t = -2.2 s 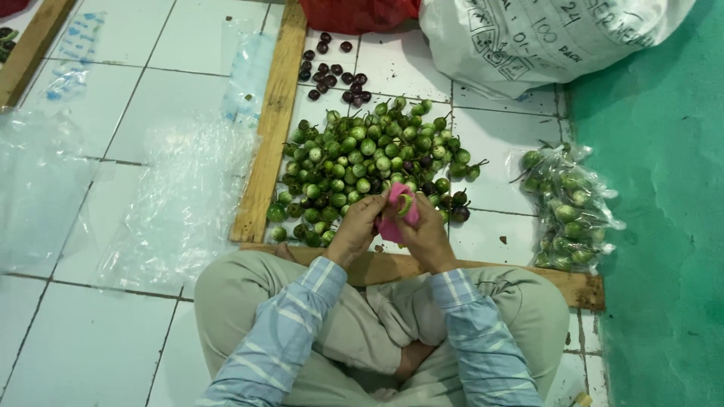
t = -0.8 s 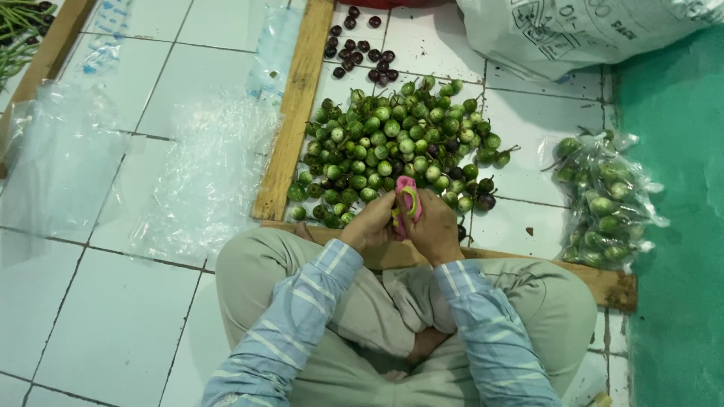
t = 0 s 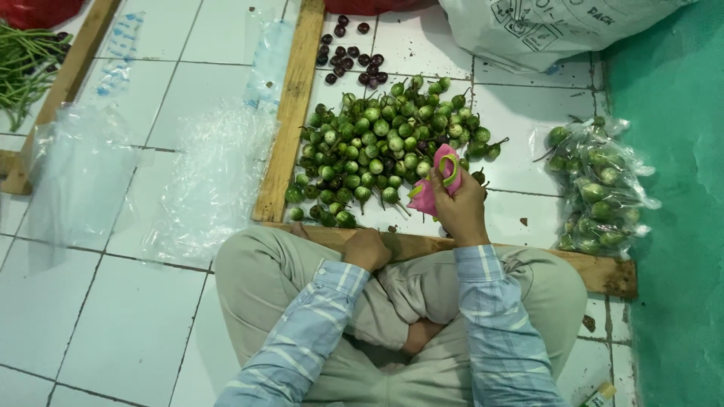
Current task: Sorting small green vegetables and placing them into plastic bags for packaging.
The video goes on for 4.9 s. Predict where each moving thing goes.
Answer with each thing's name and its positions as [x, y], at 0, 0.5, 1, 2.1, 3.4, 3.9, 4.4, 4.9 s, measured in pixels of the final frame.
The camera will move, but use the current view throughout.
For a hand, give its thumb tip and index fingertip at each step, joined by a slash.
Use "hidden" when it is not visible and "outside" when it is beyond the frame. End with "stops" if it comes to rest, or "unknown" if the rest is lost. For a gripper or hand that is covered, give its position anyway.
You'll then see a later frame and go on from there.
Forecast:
pink cloth with yellow trim: [437, 181] [432, 182] [436, 181] [424, 173] [405, 179] [421, 175] [396, 188] [409, 184]
small round green eggplant: hidden hidden hidden [376, 170] hidden [393, 175] hidden hidden
left hand: [381, 248]/[375, 248] [383, 252]/[374, 251] [347, 208]/[343, 215] [379, 184]/[379, 158] [394, 191]/[397, 166] [381, 178]/[390, 166] [388, 181]/[394, 180] [388, 182]/[392, 181]
right hand: [431, 171]/[435, 182] [424, 177]/[430, 185] [431, 167]/[425, 173] [418, 150]/[423, 151] [407, 176]/[399, 188] [432, 161]/[415, 174] [389, 196]/[395, 177] [403, 188]/[406, 191]

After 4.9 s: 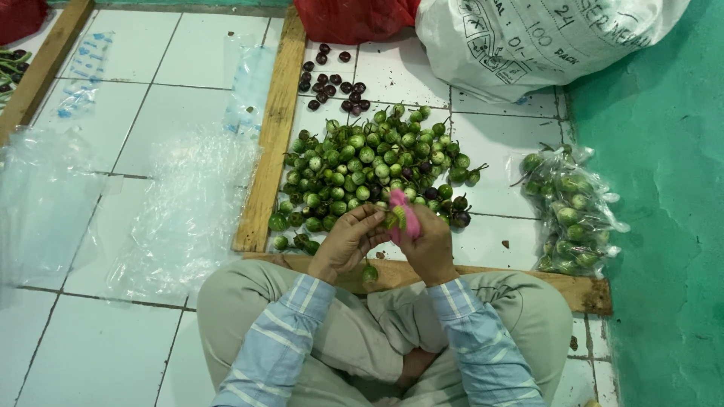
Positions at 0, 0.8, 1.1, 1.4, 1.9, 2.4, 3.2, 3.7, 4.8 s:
pink cloth with yellow trim: [403, 215] [414, 211] [389, 216] [398, 214] [408, 214] [407, 217] [375, 236] [385, 217] [379, 226]
small round green eggplant: hidden [381, 213] hidden hidden hidden hidden [348, 277] stops
left hand: [382, 213]/[385, 211] [373, 206]/[385, 200] [372, 209]/[375, 218] [368, 206]/[362, 211] [350, 264]/[346, 262] [353, 270]/[349, 270] [314, 223]/[306, 225] [289, 214]/[284, 217] [360, 210]/[364, 213]
right hand: [397, 219]/[400, 221] [410, 203]/[402, 210] [379, 238]/[385, 205] [385, 231]/[392, 213] [395, 226]/[406, 213] [396, 230]/[405, 217] [376, 250]/[378, 236] [380, 230]/[387, 215] [369, 219]/[373, 233]

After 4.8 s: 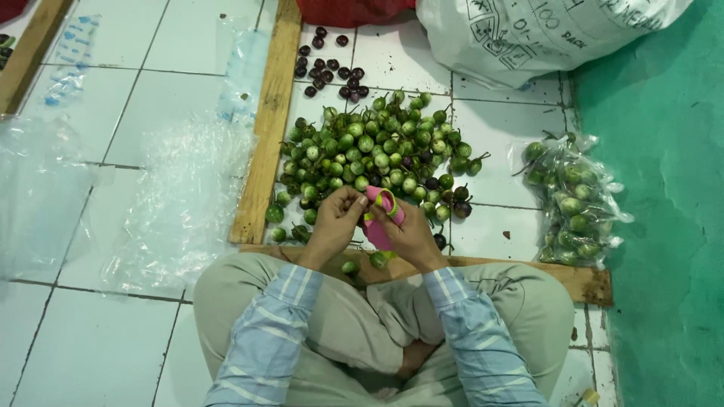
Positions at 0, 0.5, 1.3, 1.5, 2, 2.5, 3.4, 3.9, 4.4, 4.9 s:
pink cloth with yellow trim: [381, 216] [391, 205] [404, 204] [397, 208] [399, 211] [404, 208] [415, 199] [413, 200] [407, 209] [394, 235]
left hand: [361, 199]/[366, 202] [367, 192]/[369, 194] [377, 197]/[378, 196] [382, 201]/[382, 196] [383, 199]/[384, 195] [388, 202]/[393, 203] [387, 210]/[373, 184] [385, 211]/[376, 184] [357, 249]/[350, 242] [355, 258]/[351, 255]
right hand: [371, 209]/[376, 223] [364, 224]/[374, 200] [412, 188]/[392, 208] [392, 204]/[386, 224] [402, 197]/[397, 218] [400, 198]/[403, 212] [415, 193]/[403, 185] [393, 194]/[397, 194] [398, 221]/[415, 210] [374, 267]/[380, 254]

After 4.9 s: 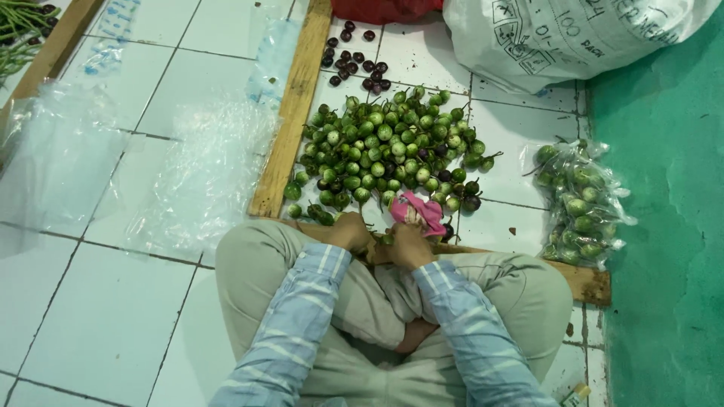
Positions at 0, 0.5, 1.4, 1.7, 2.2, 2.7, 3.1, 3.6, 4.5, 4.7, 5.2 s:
small clear plastic bag: hidden hidden hidden hidden [220, 178] [291, 142] [342, 135] [386, 169] [404, 186] [402, 183] [390, 163]
left hand: [365, 238]/[361, 236] [375, 238]/[363, 238] [315, 191]/[305, 196] [240, 188]/[232, 186] [223, 186]/[221, 187] [233, 170]/[239, 169] [330, 156]/[310, 122] [391, 161]/[394, 156] [404, 183]/[400, 172] [394, 190]/[390, 171] [373, 160]/[377, 157]
right hand: [384, 246]/[390, 236] [368, 256]/[383, 233] [374, 231]/[389, 226] [335, 220]/[341, 210] [244, 201]/[252, 199] [310, 129]/[312, 146] [367, 143]/[367, 149] [398, 182]/[397, 177] [419, 181]/[413, 168] [402, 193]/[411, 170] [403, 187]/[412, 173]

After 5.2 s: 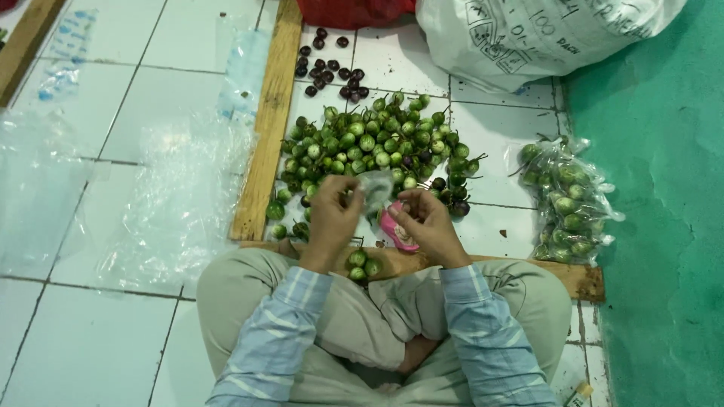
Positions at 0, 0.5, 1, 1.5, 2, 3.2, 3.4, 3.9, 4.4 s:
small round green eggplant: [372, 267] [371, 262] [394, 256] [388, 201] [387, 205] hidden hidden hidden hidden
small round green eggplant: [358, 259] [358, 259] [358, 259] [358, 259] [358, 259] [358, 259] [358, 259] [366, 251] [377, 240]
small clear plastic bag: [374, 191] [355, 185] [356, 192] [375, 211] [373, 204] [383, 221] [384, 218] [376, 211] [373, 209]
left hand: [357, 189]/[360, 186] [338, 183]/[343, 176] [341, 186]/[348, 176] [372, 197]/[379, 192] [378, 203]/[386, 195] [375, 210]/[380, 204] [371, 205]/[374, 202] [359, 201]/[363, 201] [354, 200]/[357, 199]
right hand: [389, 214]/[398, 197] [365, 269]/[377, 251] [395, 261]/[392, 250] [385, 213]/[394, 191] [384, 218]/[392, 193] [393, 216]/[391, 203] [401, 205]/[401, 195] [351, 264]/[367, 254] [375, 247]/[366, 234]

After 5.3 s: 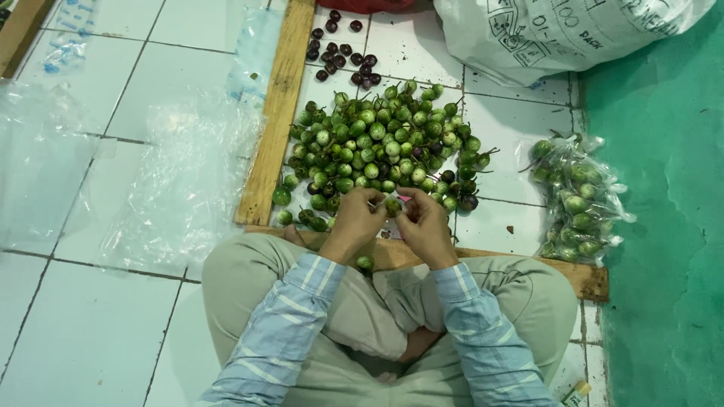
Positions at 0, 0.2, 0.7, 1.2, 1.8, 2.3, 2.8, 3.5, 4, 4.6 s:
small round green eggplant: [364, 263] [364, 263] [364, 263] [365, 262] [397, 198] [383, 203] hidden hidden hidden hidden
left hand: [380, 205]/[385, 199] [379, 203]/[382, 201] [374, 193]/[379, 185] [374, 191]/[377, 185] [370, 190]/[373, 188] [376, 191]/[378, 190] [367, 199]/[376, 189] [375, 205]/[381, 201] [379, 200]/[385, 194] [378, 196]/[387, 188]
right hand: [400, 218]/[396, 192] [402, 212]/[397, 195] [407, 197]/[407, 183] [367, 270]/[361, 256] [396, 209]/[395, 186] [384, 207]/[388, 194] [392, 207]/[397, 191] [407, 207]/[406, 189] [404, 219]/[395, 207] [397, 229]/[392, 187]

